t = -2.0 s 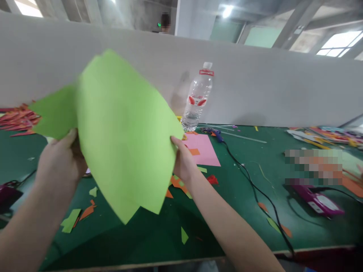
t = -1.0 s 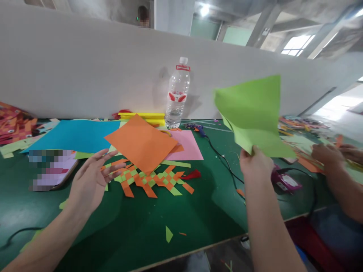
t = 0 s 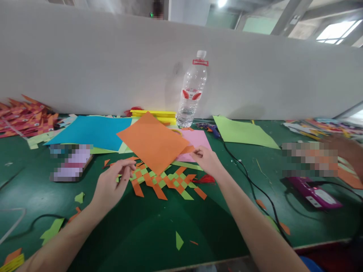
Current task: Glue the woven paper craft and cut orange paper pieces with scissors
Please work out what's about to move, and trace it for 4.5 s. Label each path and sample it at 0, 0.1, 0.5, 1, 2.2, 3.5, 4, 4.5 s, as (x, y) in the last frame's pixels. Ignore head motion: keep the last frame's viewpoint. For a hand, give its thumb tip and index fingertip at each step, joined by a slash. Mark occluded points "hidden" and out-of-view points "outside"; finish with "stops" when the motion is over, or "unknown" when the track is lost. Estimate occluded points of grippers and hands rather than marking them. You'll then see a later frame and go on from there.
orange paper sheet: (154, 142) (154, 142) (149, 141) (148, 128) (167, 134) (165, 143) (170, 144) (171, 144)
smartphone with lit screen: (74, 163) (74, 163) (74, 163) (74, 163) (74, 163) (79, 157) (75, 156) (71, 154)
left hand: (130, 171)/(135, 167) (133, 177)/(142, 174) (136, 183)/(147, 183) (144, 190)/(152, 190) (131, 164)/(137, 157) (90, 162)/(67, 156) unknown
right hand: (191, 154)/(192, 155) (188, 150)/(191, 153) (178, 139)/(180, 137) (181, 113)/(183, 114) (189, 114)/(188, 114) (191, 141)/(191, 136) (197, 141)/(198, 137) (198, 142)/(199, 137)

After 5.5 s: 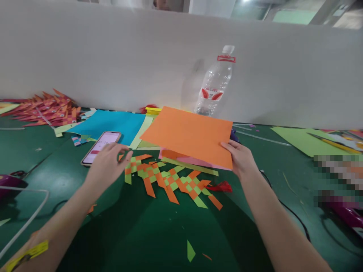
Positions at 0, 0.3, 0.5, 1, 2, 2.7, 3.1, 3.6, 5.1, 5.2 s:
orange paper sheet: (190, 137) (187, 133) (183, 139) (180, 156) (165, 160) (181, 155) (167, 137) (209, 149) (190, 146) (199, 140)
left hand: (132, 153)/(127, 153) (161, 164)/(165, 152) (156, 155)/(162, 148) (153, 159)/(155, 158) (166, 176)/(171, 172) (172, 187)/(180, 184) (154, 166)/(158, 161) (166, 177)/(169, 178) (159, 170)/(158, 176) (158, 170)/(160, 178)
right hand: (220, 143)/(220, 140) (221, 141)/(222, 140) (219, 144)/(217, 142) (211, 151)/(209, 148) (178, 210)/(170, 167) (174, 210)/(174, 171) (184, 178)/(206, 149) (177, 192)/(175, 177) (191, 173)/(189, 163) (188, 177)/(185, 167)

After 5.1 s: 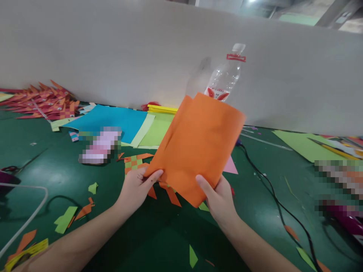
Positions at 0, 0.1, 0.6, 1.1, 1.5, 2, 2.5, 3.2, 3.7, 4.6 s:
orange paper sheet: (196, 147) (205, 142) (186, 142) (184, 142) (181, 152) (195, 145) (175, 158) (169, 156) (166, 151) (182, 150)
left hand: (162, 171)/(160, 177) (161, 171)/(162, 179) (161, 166)/(166, 169) (169, 182)/(169, 176) (159, 168)/(163, 171) (153, 166)/(156, 160) (154, 172)/(155, 156) (154, 163)/(159, 159) (158, 165)/(156, 151) (156, 164)/(161, 164)
right hand: (196, 176)/(193, 165) (193, 180)/(190, 169) (203, 166)/(192, 161) (201, 168)/(193, 159) (211, 162)/(194, 162) (237, 164)/(195, 151) (195, 180)/(187, 158) (201, 180)/(184, 163) (188, 177)/(200, 148) (192, 172)/(191, 160)

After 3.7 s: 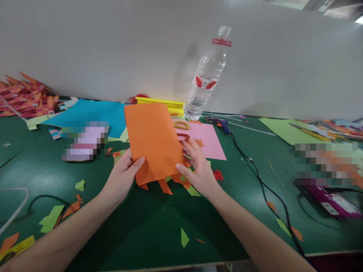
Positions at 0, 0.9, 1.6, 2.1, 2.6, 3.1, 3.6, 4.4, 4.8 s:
orange paper sheet: (154, 142) (170, 140) (170, 138) (172, 136) (172, 130) (174, 132) (199, 125) (185, 136) (177, 144)
left hand: (146, 156)/(145, 142) (145, 155)/(151, 155) (156, 164)/(158, 164) (155, 164)/(156, 173) (145, 158)/(144, 166) (141, 154)/(139, 154) (159, 174)/(157, 195) (176, 197)/(165, 219) (172, 196)/(156, 221)
right hand: (177, 165)/(189, 136) (181, 160)/(180, 149) (181, 159)/(180, 151) (182, 158)/(182, 151) (180, 161)/(178, 159) (177, 170)/(172, 177) (180, 162)/(181, 177) (167, 180)/(169, 197) (182, 158)/(182, 166)

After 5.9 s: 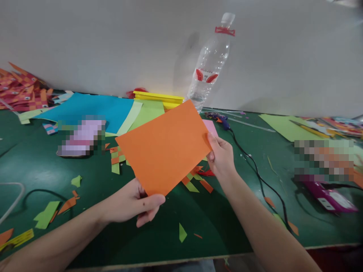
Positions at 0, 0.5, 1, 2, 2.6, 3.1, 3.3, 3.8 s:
orange paper sheet: (165, 148) (168, 140) (169, 128) (188, 107) (189, 126) stops
left hand: (167, 197)/(148, 224) (160, 179)/(143, 208) (134, 146)/(135, 161) (135, 151)/(138, 151) (111, 137)/(113, 136) (104, 140)/(105, 140) (104, 146)/(108, 145) (106, 155)/(105, 152)
right hand: (208, 133)/(202, 138) (209, 131)/(206, 138) (202, 136)/(199, 137) (212, 129)/(214, 137) (226, 128)/(223, 130) (193, 150)/(189, 153) stops

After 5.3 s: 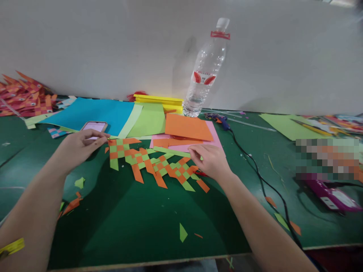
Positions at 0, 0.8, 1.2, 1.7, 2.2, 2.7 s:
orange and green woven paper craft: (156, 164) (156, 163) (153, 158) (147, 158) (143, 151) (138, 152)
left hand: (108, 140)/(105, 140) (116, 149)/(116, 128) (110, 145)/(105, 120) (102, 146)/(91, 114) (97, 141)/(81, 111) (96, 139)/(81, 110)
right hand: (193, 150)/(190, 154) (194, 149)/(191, 151) (182, 164)/(178, 150) (178, 176)/(169, 154) (180, 166)/(174, 148) (195, 152)/(183, 141)

